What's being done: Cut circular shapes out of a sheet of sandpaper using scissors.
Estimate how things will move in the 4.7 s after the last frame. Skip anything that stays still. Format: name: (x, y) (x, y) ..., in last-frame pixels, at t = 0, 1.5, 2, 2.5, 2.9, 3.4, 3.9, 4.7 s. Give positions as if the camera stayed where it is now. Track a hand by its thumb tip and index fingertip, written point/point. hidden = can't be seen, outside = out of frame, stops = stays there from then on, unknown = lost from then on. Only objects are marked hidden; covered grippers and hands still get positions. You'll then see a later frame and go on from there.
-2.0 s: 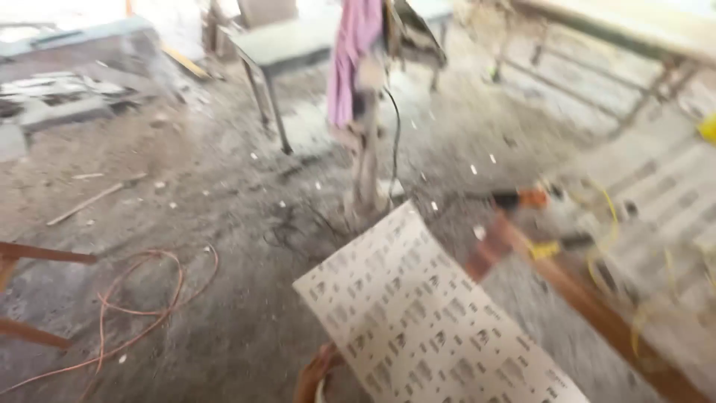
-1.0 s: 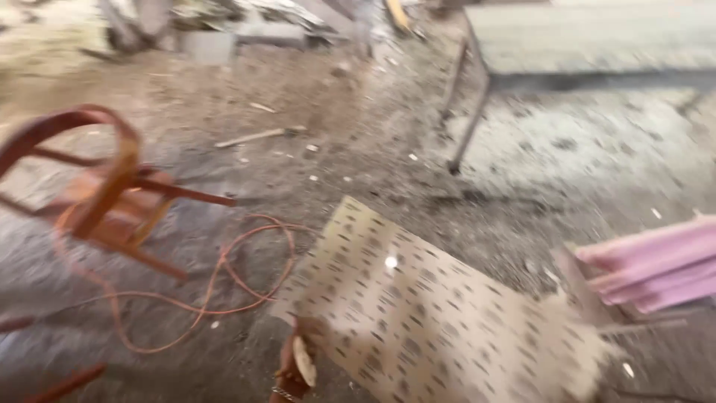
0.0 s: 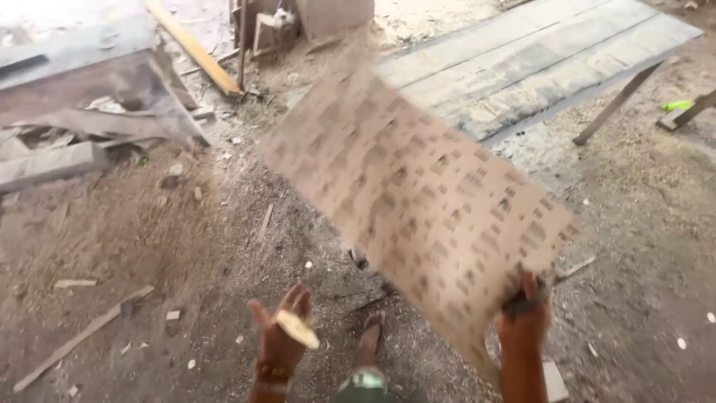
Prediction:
large printed sandpaper sheet: (408, 196) (429, 117) (418, 116) stops
dark-handled scissors: (528, 296) (461, 141) (409, 158) (410, 162) (413, 165) (415, 165) (424, 167) (433, 157)
round sandpaper disc: (296, 329) (416, 178) (416, 188) (417, 189) (419, 186) stops
left hand: (249, 302)/(297, 285) (406, 191)/(403, 184) (419, 196)/(420, 200) (417, 197)/(412, 201) (417, 193)/(412, 195) stops
right hand: (519, 273)/(521, 267) (452, 149)/(457, 152) (415, 166)/(409, 147) (419, 174)/(414, 159) (425, 177)/(418, 160) (425, 177)/(421, 160) (433, 180)/(423, 158) (438, 168)/(433, 160)

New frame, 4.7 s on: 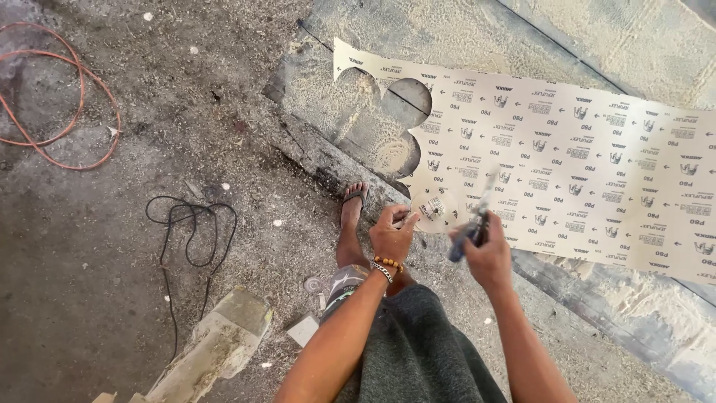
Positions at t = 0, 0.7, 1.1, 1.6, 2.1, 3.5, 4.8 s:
large printed sandpaper sheet: (554, 166) (587, 164) (614, 184) (606, 189) (591, 188) (585, 181) (556, 165)
dark-handled scissors: (479, 218) (492, 260) (488, 270) (444, 304) (453, 283) (443, 287) (447, 282)
round sandpaper disc: (433, 209) (451, 214) (458, 237) (455, 240) (458, 243) (454, 247) (432, 244)
left hand: (418, 213)/(407, 207) (435, 223)/(428, 219) (456, 225)/(459, 227) (463, 222)/(460, 226) (463, 223)/(464, 230) (460, 227)/(458, 234) (428, 231)/(432, 228)
right hand: (456, 235)/(476, 218) (480, 250)/(488, 252) (475, 254)/(487, 256) (450, 302)/(432, 288) (462, 277)/(447, 262) (432, 275)/(432, 273) (438, 277)/(432, 274)

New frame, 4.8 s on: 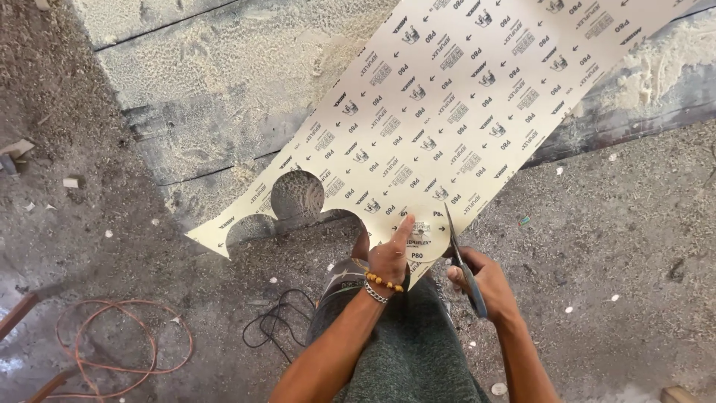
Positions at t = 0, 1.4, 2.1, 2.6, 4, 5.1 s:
large printed sandpaper sheet: (436, 101) (449, 107) (449, 114) (442, 101) (433, 99) (438, 84)
dark-handled scissors: (460, 260) (455, 257) (451, 249) (452, 240) (453, 221) (411, 189)
round sandpaper disc: (422, 234) (413, 242) (408, 245) (405, 238) (404, 238) (386, 224)
left hand: (408, 230)/(411, 219) (399, 237)/(401, 222) (393, 241)/(400, 223) (393, 223)/(397, 213) (392, 220)/(395, 208) (348, 259)/(367, 229)
right hand: (445, 271)/(445, 258) (443, 272)/(447, 256) (449, 266)/(449, 253) (445, 262)/(452, 244) (459, 249)/(473, 233) (395, 217)/(401, 201)

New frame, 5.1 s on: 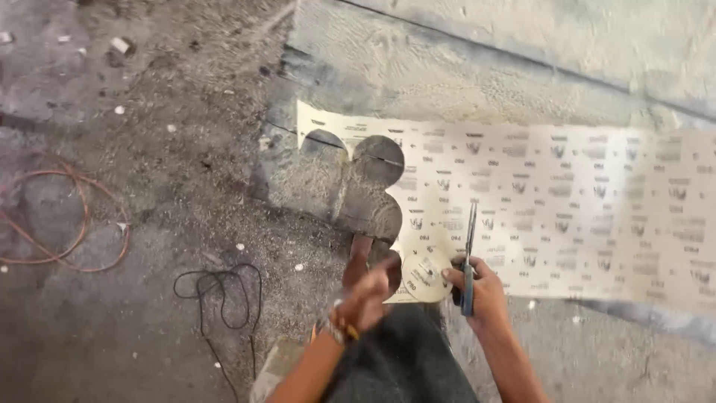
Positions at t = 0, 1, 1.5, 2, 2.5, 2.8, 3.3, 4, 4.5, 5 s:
large printed sandpaper sheet: (548, 207) (520, 219) (523, 228) (527, 220) (528, 224) (528, 220) (535, 222) (531, 230) (531, 232) (523, 227)
dark-handled scissors: (469, 263) (476, 316) (457, 298) (456, 300) (459, 298) (460, 294) (460, 291) (462, 284) (463, 279) (465, 276)
round sandpaper disc: (428, 275) (408, 276) (413, 292) (417, 294) (419, 295) (419, 291) (421, 292) (423, 294) stops
left hand: (399, 286)/(417, 271) (400, 278)/(392, 265) (395, 284)/(394, 280) (401, 287)/(383, 279) (404, 287)/(381, 278) (405, 282)/(393, 276) (407, 283)/(394, 278) (408, 283)/(410, 281) (410, 283)/(412, 277) (411, 281)/(410, 275)
right hand: (444, 276)/(450, 266) (483, 321)/(467, 318) (465, 300)/(449, 306) (467, 319)/(446, 304) (458, 325)/(449, 297) (462, 319)/(449, 291) (461, 315)/(453, 292) (463, 307)/(457, 286) (466, 302)/(459, 280) (467, 300)/(461, 274)

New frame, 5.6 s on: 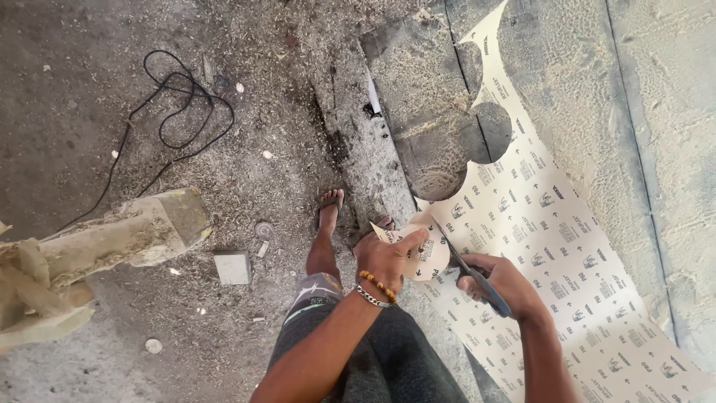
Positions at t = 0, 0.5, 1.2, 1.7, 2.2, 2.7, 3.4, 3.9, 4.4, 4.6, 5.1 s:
large printed sandpaper sheet: (548, 269) (533, 269) (522, 264) (520, 269) (515, 274) (506, 286) (505, 283) (511, 278) (509, 285) outside outside
dark-handled scissors: (463, 266) (466, 262) (472, 261) (474, 260) (479, 260) (477, 258) (474, 260) (478, 259) (476, 260) (481, 271) (412, 262)
round sandpaper disc: (423, 253) (424, 257) (427, 260) (430, 262) (433, 264) (431, 268) (429, 272) (430, 271) (420, 269) (406, 262) (376, 267)
left hand: (422, 233)/(414, 242) (423, 239)/(424, 239) (427, 240)/(428, 241) (430, 241)/(432, 242) (433, 244)/(430, 251) (438, 250)/(436, 255) (443, 259)/(427, 262) (444, 256)/(426, 260) (436, 261)/(428, 252) (422, 257)/(409, 249) (402, 268)/(385, 251)
right hand: (457, 282)/(457, 269) (465, 273)/(460, 273) (470, 279)/(467, 265) (469, 280)/(468, 264) (478, 287)/(468, 262) (476, 282)/(482, 272) (479, 285)/(479, 276) (480, 291)/(484, 275) (478, 289)/(471, 271) (486, 302)/(472, 284) (405, 256)/(416, 224)

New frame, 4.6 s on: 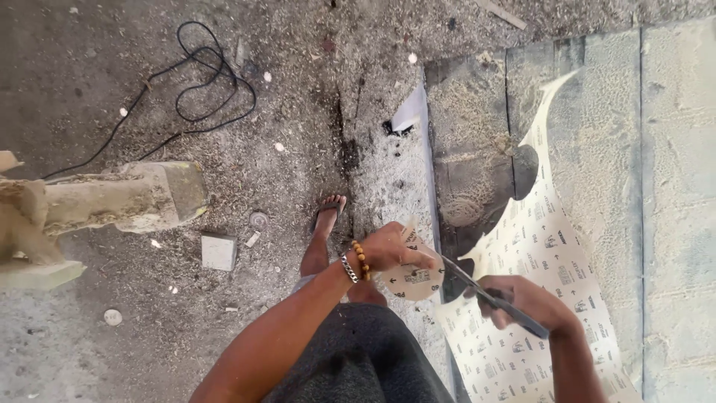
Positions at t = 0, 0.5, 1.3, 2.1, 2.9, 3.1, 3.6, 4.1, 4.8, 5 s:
dark-handled scissors: (481, 291) (427, 269) (579, 275) (555, 311) (554, 288) (556, 289) (562, 289) (559, 295) (535, 248) (529, 237)
round sandpaper disc: (412, 272) (387, 271) (448, 218) (490, 256) (488, 260) (491, 267) (491, 281) (481, 282) (462, 241) (449, 214)
left hand: (429, 269)/(414, 260) (413, 275)/(396, 258) (479, 210)/(468, 188) (529, 249)/(507, 217) (528, 256)/(506, 226) (527, 265)/(511, 232) (524, 283)/(513, 243) (513, 291)/(501, 251) (470, 232)/(474, 212) (431, 199)/(454, 191)
right hand: (483, 321)/(470, 302) (422, 262)/(435, 234) (542, 299)/(549, 232) (530, 355)/(509, 258) (516, 313)/(521, 262) (530, 324)/(530, 263) (535, 326)/(526, 258) (536, 335)/(530, 281) (495, 257)/(503, 225) (495, 251)/(508, 222)

